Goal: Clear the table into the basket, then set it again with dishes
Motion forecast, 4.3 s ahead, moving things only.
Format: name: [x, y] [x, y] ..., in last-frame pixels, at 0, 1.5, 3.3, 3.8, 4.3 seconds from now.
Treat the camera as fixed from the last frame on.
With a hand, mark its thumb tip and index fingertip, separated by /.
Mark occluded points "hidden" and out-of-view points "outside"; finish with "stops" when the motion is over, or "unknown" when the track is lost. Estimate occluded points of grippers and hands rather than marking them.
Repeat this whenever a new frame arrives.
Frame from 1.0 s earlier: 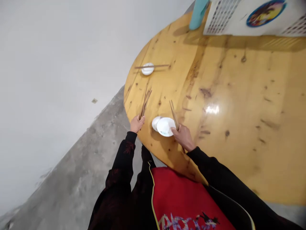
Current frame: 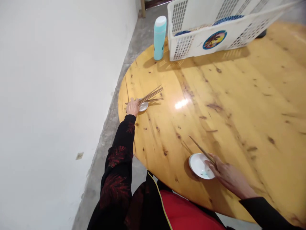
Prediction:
bunch of wooden chopsticks: [149, 96] [205, 140] hidden hidden hidden
left hand: [140, 105]/[138, 102] [205, 158]/[200, 162] unknown

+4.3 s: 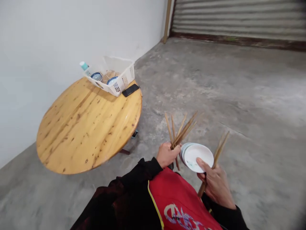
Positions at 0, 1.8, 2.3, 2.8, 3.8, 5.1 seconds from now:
small white saucer: [198, 158] [111, 76] [110, 78] [110, 79] [109, 72] [109, 72]
bunch of wooden chopsticks: hidden [104, 77] [105, 79] [100, 73] [104, 68] [110, 63]
wooden chopsticks: [214, 164] [114, 72] [113, 73] [112, 74] hidden hidden
right hand: [192, 160]/[195, 162] [112, 77]/[112, 77] unknown

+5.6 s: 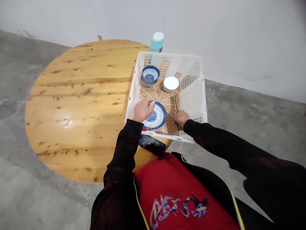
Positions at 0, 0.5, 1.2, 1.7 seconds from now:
left hand: [152, 102]/[152, 105] [149, 101]/[146, 102] [140, 110]/[139, 110] [141, 113]/[135, 112]

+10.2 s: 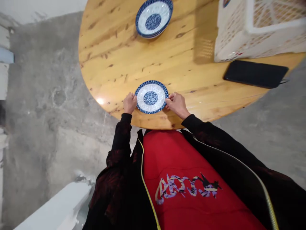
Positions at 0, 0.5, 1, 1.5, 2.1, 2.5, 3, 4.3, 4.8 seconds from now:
left hand: [134, 98]/[133, 100] [136, 101]/[134, 103] [134, 102]/[133, 108] [120, 61]/[121, 66] [110, 61]/[112, 64] [66, 94]/[69, 94] [61, 108]/[64, 109] [75, 47]/[77, 51] [132, 11]/[131, 14]

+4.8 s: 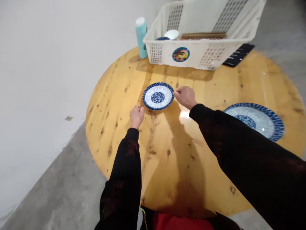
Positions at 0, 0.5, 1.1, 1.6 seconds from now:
blue and white patterned plate: [158, 96] [157, 94] [156, 154] [165, 166]
left hand: [142, 108]/[142, 109] [143, 97]/[141, 98] [139, 148]/[135, 152] [147, 158]/[143, 161]
right hand: [175, 94]/[175, 97] [173, 91]/[172, 90] [176, 163]/[175, 166] [186, 177]/[185, 179]

